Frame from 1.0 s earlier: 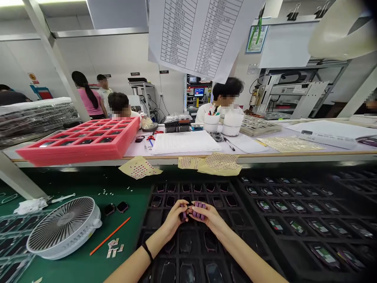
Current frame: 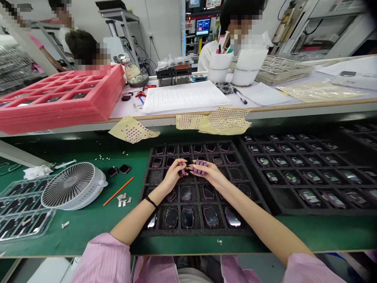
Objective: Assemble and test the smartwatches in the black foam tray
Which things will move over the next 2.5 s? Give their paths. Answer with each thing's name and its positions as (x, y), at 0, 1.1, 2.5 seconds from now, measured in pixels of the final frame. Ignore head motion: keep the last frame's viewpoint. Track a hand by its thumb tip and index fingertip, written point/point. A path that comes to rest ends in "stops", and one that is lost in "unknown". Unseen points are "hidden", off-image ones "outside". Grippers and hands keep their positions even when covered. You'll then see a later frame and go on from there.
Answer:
stack of purple smartwatches: (199, 167) (198, 168) (192, 174)
left hand: (186, 166)/(186, 162) (185, 164)/(184, 160) (184, 185)/(184, 164)
right hand: (194, 166)/(193, 162) (194, 167)/(192, 162) (188, 175)/(185, 169)

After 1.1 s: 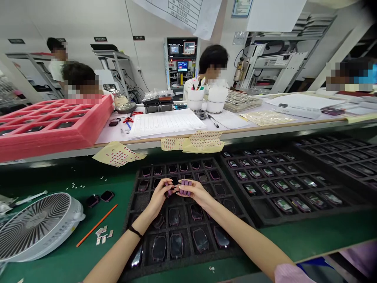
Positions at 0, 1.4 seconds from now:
stack of purple smartwatches: (185, 188) (180, 194)
left hand: (173, 185)/(172, 181) (172, 207)/(172, 184)
right hand: (181, 187)/(179, 182) (176, 196)/(173, 190)

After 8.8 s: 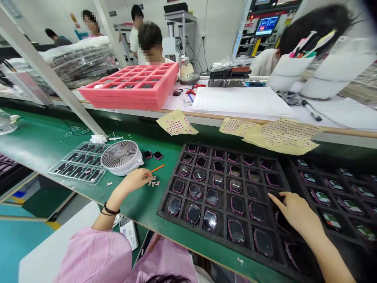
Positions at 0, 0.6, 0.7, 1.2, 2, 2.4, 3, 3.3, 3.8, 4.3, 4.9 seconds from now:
pair of purple smartwatches: (253, 191) (260, 188) (254, 188) (252, 188) (235, 198) (229, 205) (212, 217) (202, 213) (217, 204) (218, 208) (215, 213)
left hand: (154, 177)/(153, 179) (156, 176)/(156, 177) (155, 177)/(155, 178) (155, 174)/(155, 176) (220, 205)/(226, 205) (219, 208)/(223, 209) (210, 220)/(205, 209) (184, 196)/(181, 190) (157, 185)/(160, 183) (202, 211)/(210, 210) (210, 211)/(207, 201)

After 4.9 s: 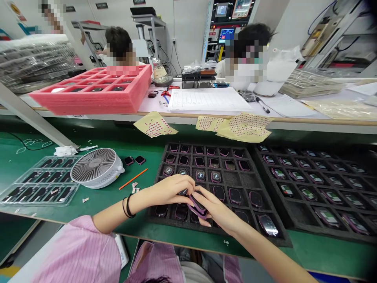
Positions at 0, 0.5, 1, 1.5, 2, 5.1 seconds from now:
pair of purple smartwatches: (197, 205) (210, 175) (213, 171) (211, 177) (211, 177) (220, 168)
left hand: (193, 205)/(190, 197) (208, 188)/(211, 167) (209, 179)/(216, 167) (216, 186)/(219, 167) (214, 190)/(218, 158) unknown
right hand: (191, 193)/(188, 196) (205, 173)/(207, 163) (207, 171)/(210, 158) (211, 179)/(204, 173) (211, 179)/(204, 171) (218, 170)/(214, 163)

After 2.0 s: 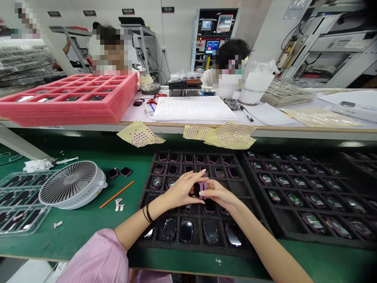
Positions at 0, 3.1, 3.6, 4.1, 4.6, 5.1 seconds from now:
pair of purple smartwatches: (200, 190) (208, 180) (207, 180) (209, 178) (206, 182) (205, 183)
right hand: (199, 193)/(193, 184) (207, 183)/(203, 174) (205, 183)/(202, 175) (207, 183)/(202, 175) (205, 186)/(200, 177) (204, 187)/(198, 178)

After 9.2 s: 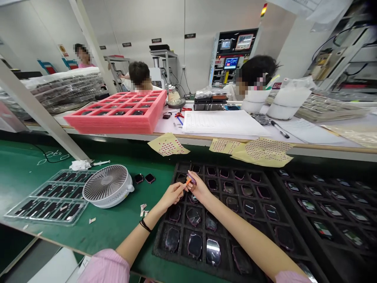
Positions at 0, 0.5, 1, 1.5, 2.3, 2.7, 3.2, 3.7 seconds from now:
orange stick tool: (181, 189) (183, 190) (182, 189) (174, 189) (140, 201) (145, 195) (176, 187) (181, 188)
purple smartwatch: (191, 180) (192, 181) (191, 182) (185, 183) (182, 165) stops
purple smartwatch: (196, 169) (196, 169) (196, 169) (196, 169) (196, 169) (196, 169) (196, 164) (203, 167)
left hand: (187, 183)/(186, 191) (187, 183)/(188, 192) (186, 184)/(186, 195) (182, 179)/(177, 188) (153, 197)/(145, 205) (155, 188)/(151, 195) (182, 182)/(182, 188) (188, 181)/(187, 188)
right hand: (188, 171)/(191, 176) (189, 171)/(191, 177) (187, 171)/(192, 185) (182, 176)/(183, 175) (181, 164)/(181, 163) (198, 169)/(200, 169) (194, 167)/(194, 162) (202, 163)/(201, 162)

